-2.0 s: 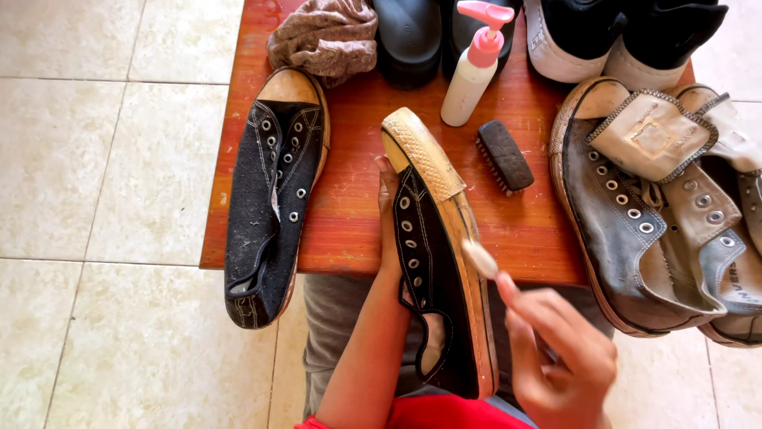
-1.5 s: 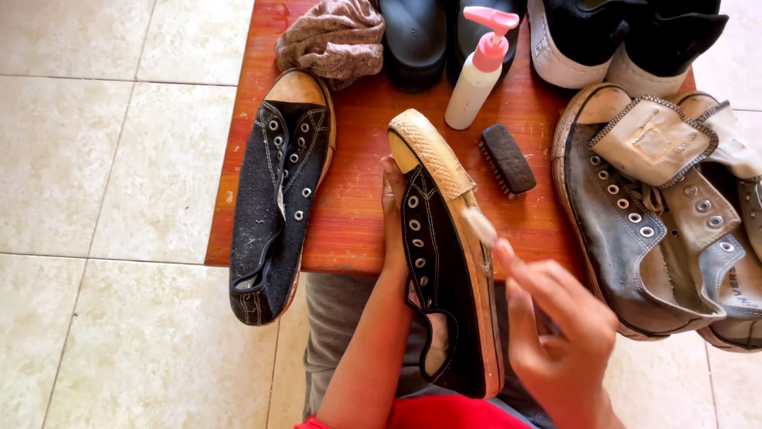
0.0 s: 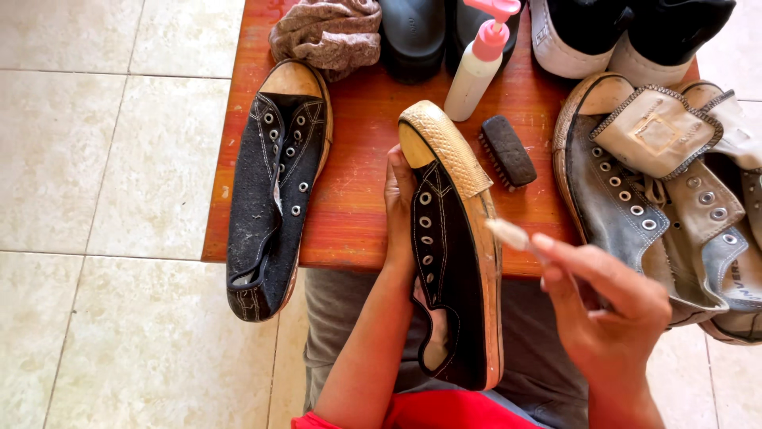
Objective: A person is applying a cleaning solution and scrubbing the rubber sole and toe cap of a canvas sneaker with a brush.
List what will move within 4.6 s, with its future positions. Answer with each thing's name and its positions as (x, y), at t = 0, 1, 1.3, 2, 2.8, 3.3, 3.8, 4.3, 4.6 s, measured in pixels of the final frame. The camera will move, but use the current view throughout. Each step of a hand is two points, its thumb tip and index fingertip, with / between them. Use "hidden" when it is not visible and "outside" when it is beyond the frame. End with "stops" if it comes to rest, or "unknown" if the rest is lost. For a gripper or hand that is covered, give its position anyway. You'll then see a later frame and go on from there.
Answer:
black canvas sneaker: (457, 250) (447, 252) (442, 254) (443, 259) (450, 259) stops
white-headed toothbrush: (536, 248) (526, 280) (510, 230) (525, 273) (531, 235) (537, 270) (535, 282) (533, 285) (534, 228)
left hand: (397, 156)/(429, 154) (397, 152)/(429, 158) (390, 154)/(421, 163) (390, 156)/(422, 154) (400, 156)/(425, 169) (397, 159)/(426, 164) (397, 158)/(428, 160) (390, 158)/(418, 168) (398, 157)/(428, 151)
right hand: (543, 264)/(538, 243) (533, 282)/(523, 264) (518, 239)/(508, 220) (535, 276)/(523, 260) (543, 249)/(527, 228) (545, 280)/(533, 259) (543, 290)/(532, 269) (542, 291)/(529, 268) (550, 244)/(534, 223)

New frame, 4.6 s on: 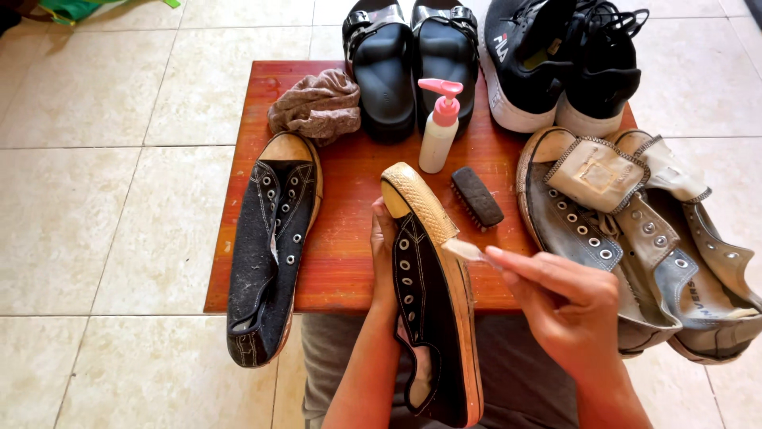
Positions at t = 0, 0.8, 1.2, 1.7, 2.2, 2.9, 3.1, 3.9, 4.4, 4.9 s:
white-headed toothbrush: (491, 260) (485, 295) (479, 254) (490, 266) (506, 308) (502, 276) (487, 285) (496, 333) (494, 295) (489, 260)
left hand: (377, 206)/(404, 199) (373, 205)/(402, 201) (378, 204)/(405, 199) (379, 205)/(406, 201) (375, 205)/(403, 205) (377, 204)/(404, 203) (371, 207)/(396, 210) (364, 210)/(397, 210) (370, 208)/(397, 216) (377, 208)/(406, 205)
right hand: (506, 273)/(490, 255) (501, 299)/(485, 279) (500, 264)/(483, 247) (501, 278)/(489, 260) (510, 319)/(500, 301) (511, 287)/(502, 271) (497, 293)/(485, 278) (505, 335)/(494, 320) (505, 304)/(496, 289) (498, 277)/(492, 259)

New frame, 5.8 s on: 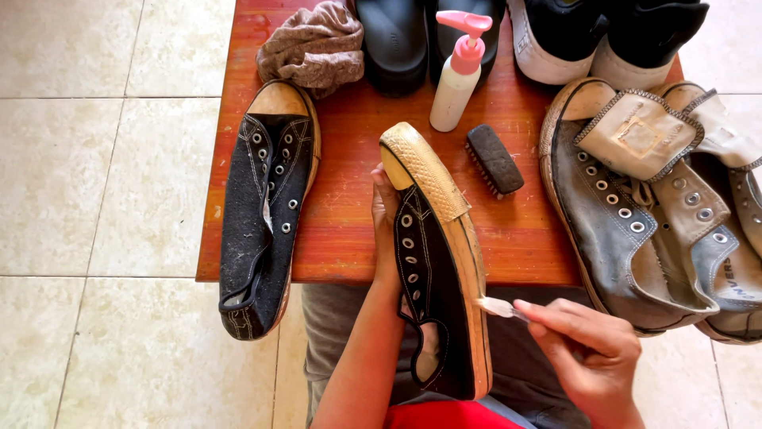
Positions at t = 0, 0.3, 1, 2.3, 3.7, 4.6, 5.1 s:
white-headed toothbrush: (522, 316) (514, 256) (507, 258) (513, 291) (521, 319) (507, 267) (516, 275)
right hand: (530, 321)/(520, 301) (526, 267)/(521, 250) (519, 266)/(511, 248) (527, 298)/(519, 276) (520, 332)/(518, 312) (509, 281)/(507, 262) (521, 289)/(521, 271)

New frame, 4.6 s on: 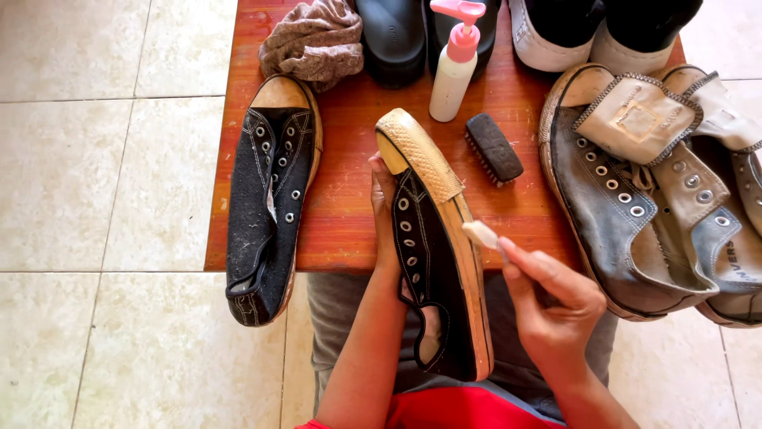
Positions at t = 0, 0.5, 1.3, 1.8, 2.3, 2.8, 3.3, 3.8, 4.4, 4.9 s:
black canvas sneaker: (438, 248) (443, 244) (440, 246) (446, 248) (449, 246) (447, 246) (447, 246) (445, 249) (431, 244) (393, 250)
white-headed toothbrush: (502, 250) (512, 259) (507, 265) (501, 220) (539, 257) (524, 307) (518, 274) (505, 237) (517, 247) (545, 258)
left hand: (375, 160)/(405, 158) (381, 162)/(409, 158) (377, 164)/(407, 159) (381, 163)/(411, 157) (386, 162)/(416, 156) (382, 163)/(411, 158) (381, 164)/(412, 161) (381, 163)/(410, 159) (350, 176)/(384, 164) (286, 235)/(323, 176)
right hand: (505, 264)/(503, 246) (517, 273)/(517, 255) (511, 275)/(512, 257) (510, 235)/(508, 216) (539, 270)/(541, 250) (526, 314)/(526, 295) (520, 285)/(520, 268) (512, 249)/(508, 231) (521, 270)/(516, 244) (521, 277)/(539, 243)

